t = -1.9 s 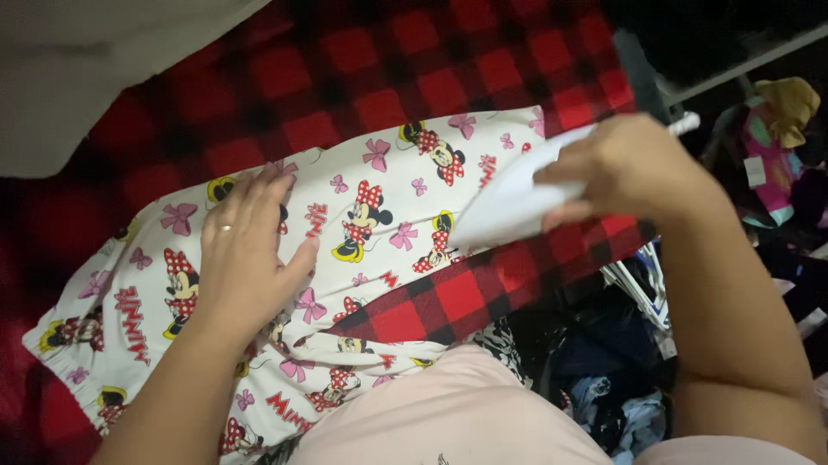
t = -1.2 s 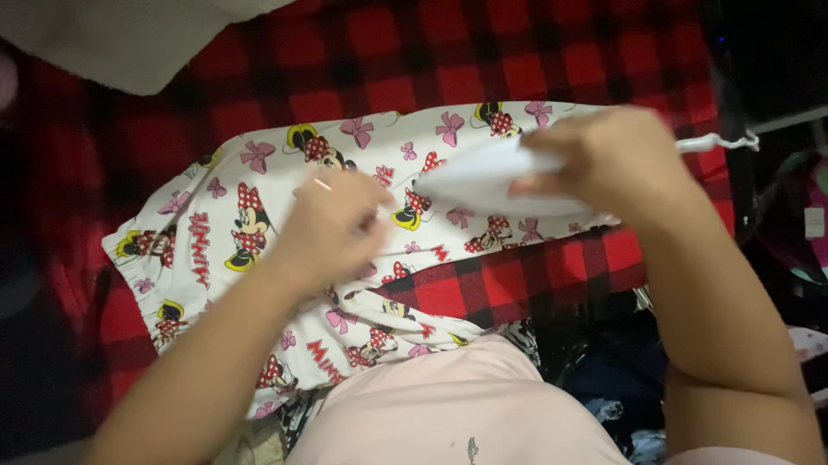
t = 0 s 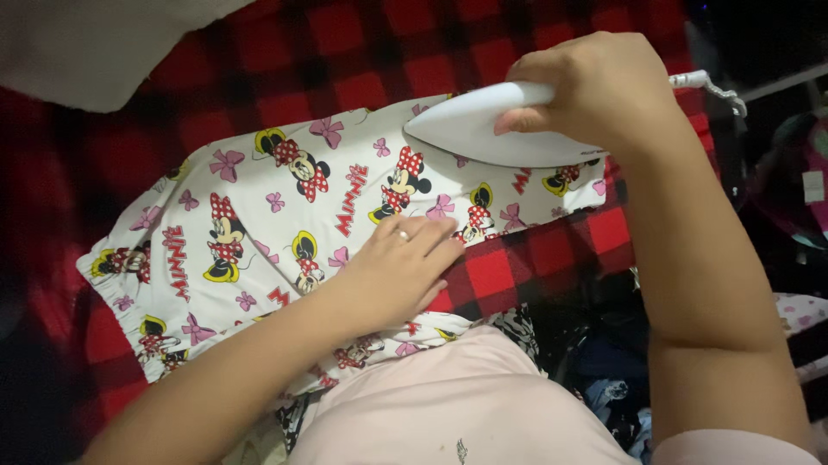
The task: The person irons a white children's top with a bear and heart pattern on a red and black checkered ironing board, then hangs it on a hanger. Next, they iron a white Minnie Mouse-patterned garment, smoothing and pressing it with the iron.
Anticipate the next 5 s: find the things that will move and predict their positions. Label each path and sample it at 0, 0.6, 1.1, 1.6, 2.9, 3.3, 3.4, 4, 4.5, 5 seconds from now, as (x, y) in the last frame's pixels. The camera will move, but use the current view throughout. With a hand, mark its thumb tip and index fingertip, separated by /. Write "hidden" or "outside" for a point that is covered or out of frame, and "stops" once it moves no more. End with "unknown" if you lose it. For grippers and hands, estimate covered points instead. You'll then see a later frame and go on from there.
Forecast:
white clothes iron: (511, 129) (508, 133) (502, 147) (469, 217) (304, 234) (523, 171) (501, 182) (407, 168) (481, 129) (573, 170)
white Minnie Mouse pants: (317, 232) (317, 232) (317, 232) (316, 236) (309, 248) (309, 248) (309, 248) (315, 242) (322, 237) (326, 224)
left hand: (441, 285)/(457, 247) (496, 306)/(502, 240) (407, 324)/(403, 278) (321, 298)/(312, 288) (210, 234)/(209, 213) (275, 244)/(254, 221) (278, 235)/(258, 210) (252, 124)/(246, 122) (261, 117)/(252, 115) (258, 120)/(250, 122)
right hand: (501, 135)/(519, 79) (494, 134)/(514, 83) (499, 155)/(505, 98) (494, 238)/(492, 188) (358, 242)/(382, 196) (527, 162)/(563, 115) (528, 191)/(543, 137) (419, 172)/(452, 130) (469, 134)/(506, 94) (560, 207)/(570, 165)

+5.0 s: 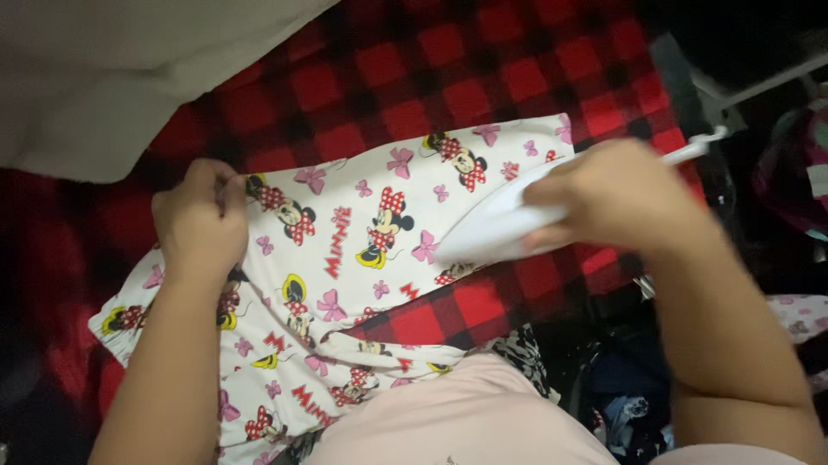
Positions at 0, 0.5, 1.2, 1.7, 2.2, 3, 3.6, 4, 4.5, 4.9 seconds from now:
white clothes iron: (533, 217) (578, 69) (554, 64) stops
white Minnie Mouse pants: (310, 271) (313, 270) (309, 280) (438, 241) (397, 272) (389, 238) (390, 270) (393, 256) (397, 270) (407, 275)
left hand: (238, 178)/(231, 180) (241, 180)/(232, 183) (236, 193)/(222, 175) (234, 329)/(169, 272) (231, 252)/(208, 238) (267, 323)/(212, 244) (256, 321)/(213, 246) (232, 243)/(224, 209) (244, 243)/(215, 200) (255, 216)/(244, 212)
right hand: (534, 241)/(540, 199) (550, 56)/(577, 23) (524, 182)/(513, 160) (687, 156)/(681, 144) (473, 169)/(466, 143) (431, 370)/(431, 350) (546, 231)/(540, 207) (496, 138)/(497, 127) (481, 273)/(467, 241) (458, 190)/(452, 170)

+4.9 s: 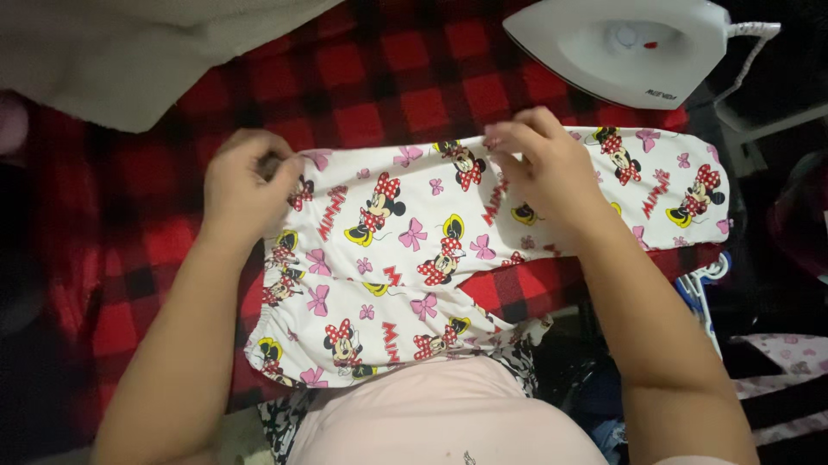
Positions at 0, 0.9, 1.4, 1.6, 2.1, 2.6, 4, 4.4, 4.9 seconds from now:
white clothes iron: (624, 49) (614, 48) (547, 208) (440, 199) (554, 177) (498, 205) (346, 245) (516, 241) (338, 247)
white Minnie Mouse pants: (433, 239) (431, 239) (430, 252) (429, 253) (418, 250) (413, 249) (412, 281) (410, 243) (406, 289)
left hand: (296, 163)/(285, 158) (301, 181)/(277, 146) (292, 202)/(304, 190) (289, 204)/(296, 168) (281, 211)/(285, 168) (293, 251)/(294, 207) (278, 253)/(281, 202) (284, 256)/(284, 198) (278, 255)/(276, 196)
right hand: (494, 164)/(491, 143) (645, 62)/(657, 16) (549, 219)/(560, 175) (437, 209)/(462, 175) (552, 157)/(591, 141) (517, 220)/(526, 179) (363, 264)/(383, 224) (525, 251)/(541, 207) (356, 265)/(380, 226)

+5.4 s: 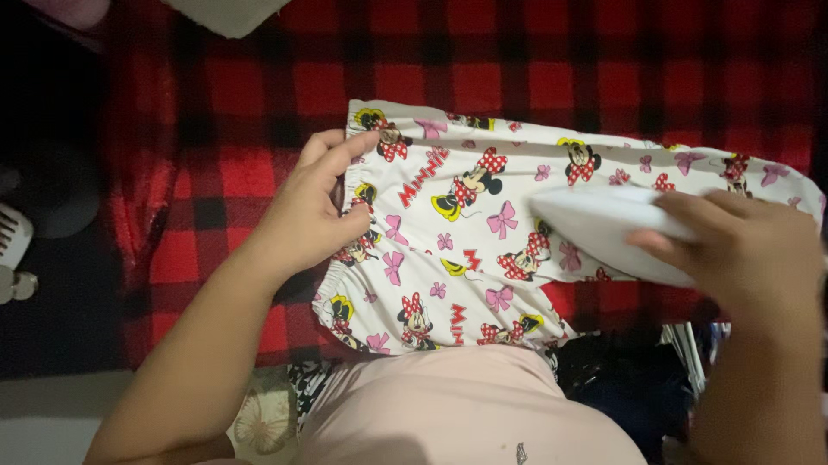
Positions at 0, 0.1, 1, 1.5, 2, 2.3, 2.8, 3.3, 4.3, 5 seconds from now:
white clothes iron: (627, 232) (582, 217) (635, 238) (518, 172) (685, 232) (529, 232) (626, 266) (475, 247) (540, 238) (680, 259)
white Minnie Mouse pants: (505, 226) (499, 236) (503, 232) (504, 250) (509, 227) (508, 275) (503, 230) (487, 289) (486, 264) (498, 231)
left hand: (363, 212)/(375, 137) (362, 211)/(373, 133) (357, 218)/(369, 129) (355, 217)/(360, 128) (357, 219)/(364, 129) (360, 214)/(366, 125) (357, 222)/(368, 127) (354, 218)/(365, 122) (96, 284)/(64, 285) (393, 195)/(384, 126)
right hand: (627, 239)/(664, 196) (573, 225)/(613, 192) (627, 236)/(666, 199) (481, 157)/(524, 133) (679, 233)/(713, 192) (505, 248)/(529, 211) (623, 288)/(644, 244) (458, 266)/(488, 232) (538, 258)/(564, 217) (659, 256)/(696, 214)

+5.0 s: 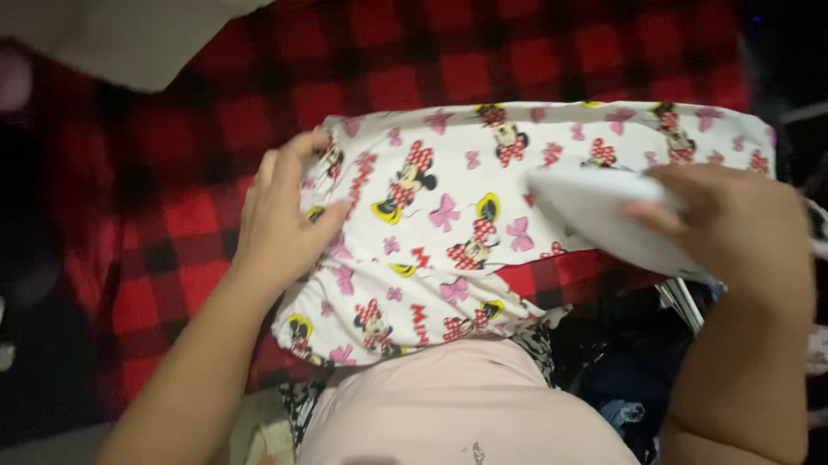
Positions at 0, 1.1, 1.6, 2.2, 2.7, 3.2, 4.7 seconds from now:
white clothes iron: (621, 217) (668, 43) (641, 4) stops
white Minnie Mouse pants: (453, 220) (464, 241) (434, 235) (421, 206) (380, 206) (365, 236) (355, 228)
left hand: (345, 203)/(321, 137) (320, 201)/(290, 144) (329, 260)/(343, 228) (311, 191)/(306, 122) (316, 219)/(331, 158) (204, 225)/(182, 126) (193, 294)/(152, 219)
right hand: (614, 217)/(642, 170) (604, 29)/(613, 2) (663, 204)/(674, 188) (606, 9)/(598, 16) (508, 307)/(523, 297) (653, 331)/(642, 297) (681, 239)/(668, 222)

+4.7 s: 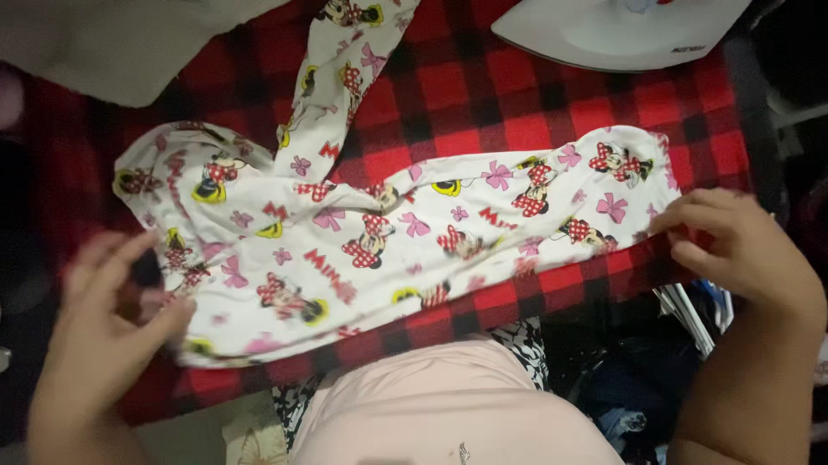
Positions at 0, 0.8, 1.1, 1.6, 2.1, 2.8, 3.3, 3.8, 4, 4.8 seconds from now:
white Minnie Mouse pants: (349, 232) (362, 196) (360, 195) (359, 192) (369, 205) (355, 178) (333, 193) (352, 186) (336, 190) (353, 159)
left hand: (189, 300)/(148, 227) (248, 2)/outside (347, 144)/(321, 119) (318, 153)/(317, 137) (292, 170)/(293, 165) (158, 251)/(120, 231) (165, 261)/(148, 262) (193, 233)/(176, 180) (142, 206)/(103, 147) (274, 64)/(263, 31)
right hand: (681, 241)/(667, 223) (644, 143)/(652, 137) (624, 138)/(648, 129) (663, 134)/(671, 130) (769, 199)/(769, 207) (678, 170)/(712, 142) (680, 171)/(696, 159) (632, 135)/(638, 125) (643, 111)/(649, 105) (654, 91)/(668, 70)

